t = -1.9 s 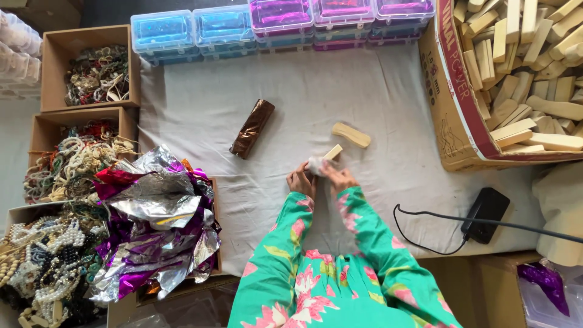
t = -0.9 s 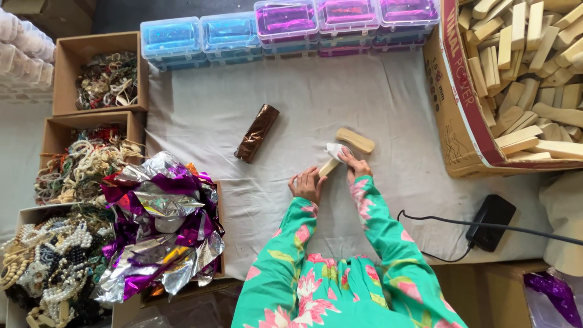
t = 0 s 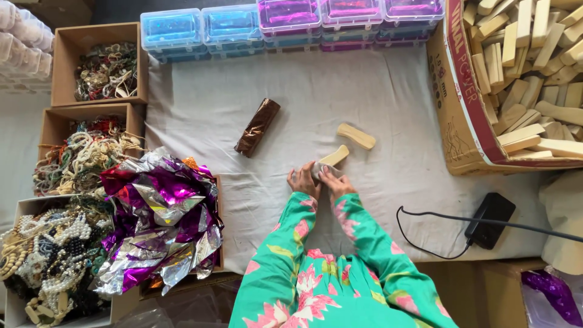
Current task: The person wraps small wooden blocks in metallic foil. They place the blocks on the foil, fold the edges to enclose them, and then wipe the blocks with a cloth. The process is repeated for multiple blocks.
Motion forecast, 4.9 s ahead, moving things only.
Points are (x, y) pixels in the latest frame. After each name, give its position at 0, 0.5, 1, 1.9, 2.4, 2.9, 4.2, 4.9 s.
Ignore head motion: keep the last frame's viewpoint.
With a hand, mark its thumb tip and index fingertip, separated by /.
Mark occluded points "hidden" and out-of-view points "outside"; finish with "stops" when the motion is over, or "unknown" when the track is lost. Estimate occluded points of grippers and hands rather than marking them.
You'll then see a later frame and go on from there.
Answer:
pale wooden block: (332, 159) (334, 158) (334, 158) (335, 162) (335, 162) (316, 155) stops
pale wooden block: (356, 136) (356, 136) (356, 136) (356, 136) (356, 136) (351, 139) (331, 168) (334, 166)
small white cloth: (322, 170) (323, 165) (322, 168) (319, 170) (319, 170) (362, 124) (345, 161) (320, 179)
left hand: (323, 179)/(313, 162) (324, 177)/(313, 163) (324, 176)/(313, 165) (319, 178)/(313, 165) (320, 178)/(314, 164) (312, 170)/(302, 162) (327, 181)/(321, 164) (316, 175)/(316, 161)
right hand: (336, 185)/(321, 171) (339, 182)/(325, 169) (335, 183)/(321, 170) (331, 184)/(318, 171) (332, 184)/(318, 171) (366, 143)/(365, 130) (353, 170)/(349, 158) (332, 191)/(320, 175)

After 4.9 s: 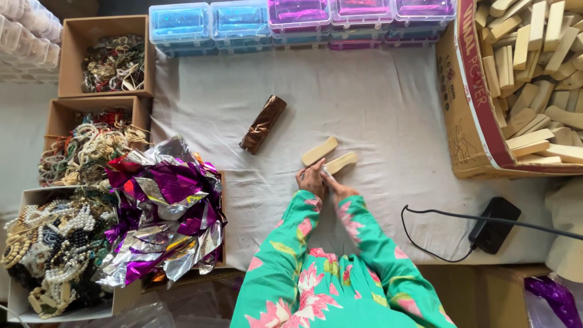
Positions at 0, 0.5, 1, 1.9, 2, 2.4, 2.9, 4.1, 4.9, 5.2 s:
small white cloth: (325, 175) (328, 169) (332, 164) (353, 153) (345, 153) (347, 151) (343, 149) (333, 166) (330, 159) (335, 150)
left hand: (322, 171)/(322, 157) (330, 178)/(322, 158) (330, 179)/(322, 157) (334, 180)/(326, 164) (334, 176)/(323, 163) (333, 176)/(325, 166) (331, 178)/(322, 159) (330, 179)/(323, 162) (327, 173)/(324, 163) (334, 177)/(324, 163)
right hand: (336, 187)/(325, 171) (344, 184)/(334, 168) (348, 181)/(337, 164) (356, 167)/(354, 148) (349, 174)/(346, 155) (352, 169)/(346, 153) (340, 166)/(341, 147) (342, 177)/(334, 164) (343, 174)/(333, 158) (349, 170)/(336, 152)

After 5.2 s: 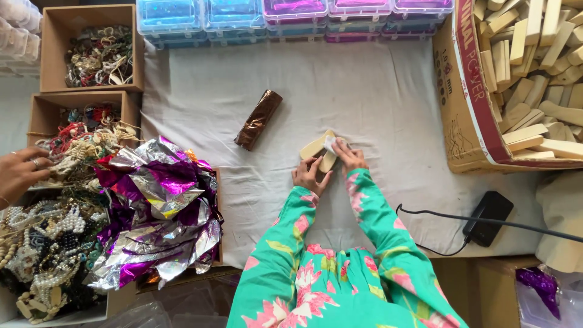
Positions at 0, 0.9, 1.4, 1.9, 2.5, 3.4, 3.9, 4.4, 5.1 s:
pale wooden block: (316, 145) (316, 145) (316, 145) (316, 145) (316, 145) (316, 145) (316, 145) (316, 145) (333, 154)
pale wooden block: (330, 157) (335, 156) (336, 156) (337, 156) (331, 157) (341, 160) (340, 159) (343, 156) (364, 129)
small white cloth: (331, 144) (338, 152) (339, 151) (339, 152) (340, 145) (329, 163) (324, 166) stops
left hand: (330, 172)/(320, 158) (327, 172)/(319, 155) (329, 172)/(320, 156) (328, 170)/(321, 156) (322, 170)/(318, 155) (326, 173)/(319, 155) (325, 174)/(317, 153) (304, 156)/(296, 149) (318, 171)/(311, 157)
right hand: (345, 164)/(332, 146) (351, 170)/(337, 154) (351, 167)/(338, 151) (352, 168)/(339, 152) (352, 165)/(340, 146) (342, 181)/(330, 165) (333, 183)/(322, 167) (333, 181)/(320, 166) (328, 176)/(316, 161)

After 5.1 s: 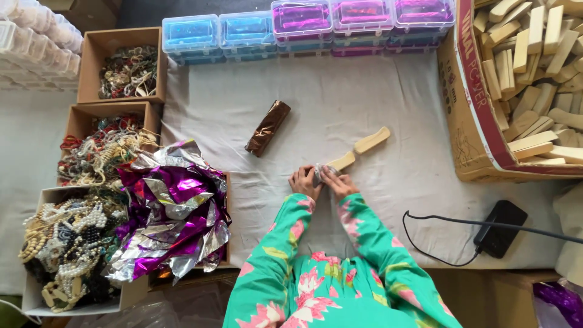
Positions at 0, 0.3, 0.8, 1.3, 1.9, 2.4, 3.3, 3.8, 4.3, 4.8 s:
small white cloth: (325, 172) (331, 167) (331, 170) (394, 176) stops
left hand: (324, 181)/(317, 167) (326, 181)/(319, 167) (323, 185)/(317, 169) (328, 185)/(316, 167) (306, 229)/(302, 222) (310, 226)/(309, 219) (269, 170)/(260, 155) (191, 197)/(184, 197) (231, 169)/(219, 164) (199, 227)/(180, 220)
right hand: (334, 186)/(322, 171) (343, 188)/(330, 171) (344, 186)/(334, 170) (373, 186)/(398, 167) (331, 191)/(341, 163) (337, 193)/(344, 167) (344, 202)/(345, 178) stops

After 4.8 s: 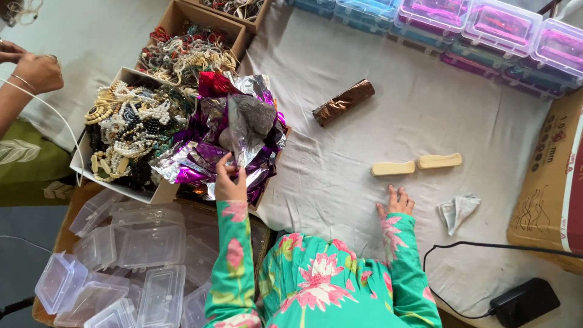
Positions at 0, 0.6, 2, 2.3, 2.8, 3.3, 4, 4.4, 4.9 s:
pale wooden block: (394, 168) (394, 168) (394, 168) (394, 168) (394, 168) (394, 168) (394, 168) (394, 168) (408, 167)
purple and silver foil sheet: hidden hidden hidden (273, 136) (333, 113) (405, 152) (391, 179) (401, 125) (368, 125)
left hand: (243, 169)/(230, 155) (245, 152)/(241, 146) (243, 153)/(233, 130) (245, 150)/(227, 126) (248, 152)/(233, 120) (253, 129)/(248, 117) (400, 153)/(408, 149) (383, 142)/(382, 137) (381, 165)/(385, 157)
right hand: (377, 206)/(391, 185) (357, 192)/(367, 170) (263, 159)/(266, 133) (265, 158)/(269, 132) (376, 133)/(370, 125) (446, 175)/(440, 171) (399, 186)/(402, 177) (412, 179)/(423, 166) (397, 180)/(400, 163)

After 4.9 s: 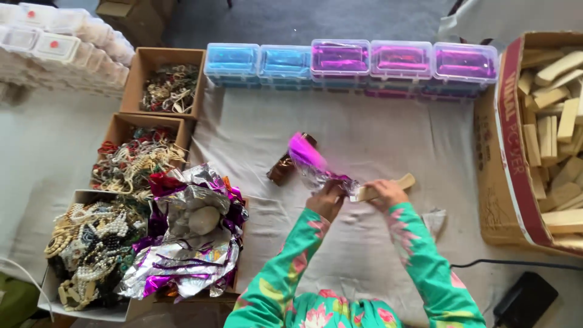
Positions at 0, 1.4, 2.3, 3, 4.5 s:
pale wooden block: (369, 192) (357, 192) (358, 198) (358, 205) (360, 209)
pale wooden block: (399, 184) (358, 187) (358, 195) (358, 198) (361, 203)
purple and silver foil sheet: (319, 166) (360, 182) (361, 178) stops
left hand: (343, 198)/(344, 191) (376, 252)/(376, 218) (358, 200)/(352, 184) (335, 205)/(343, 187) (359, 217)/(354, 192)
right hand: (369, 202)/(365, 186) (361, 201)/(364, 184) (365, 201)/(362, 187) (371, 213)/(370, 191) (373, 213)/(372, 192)

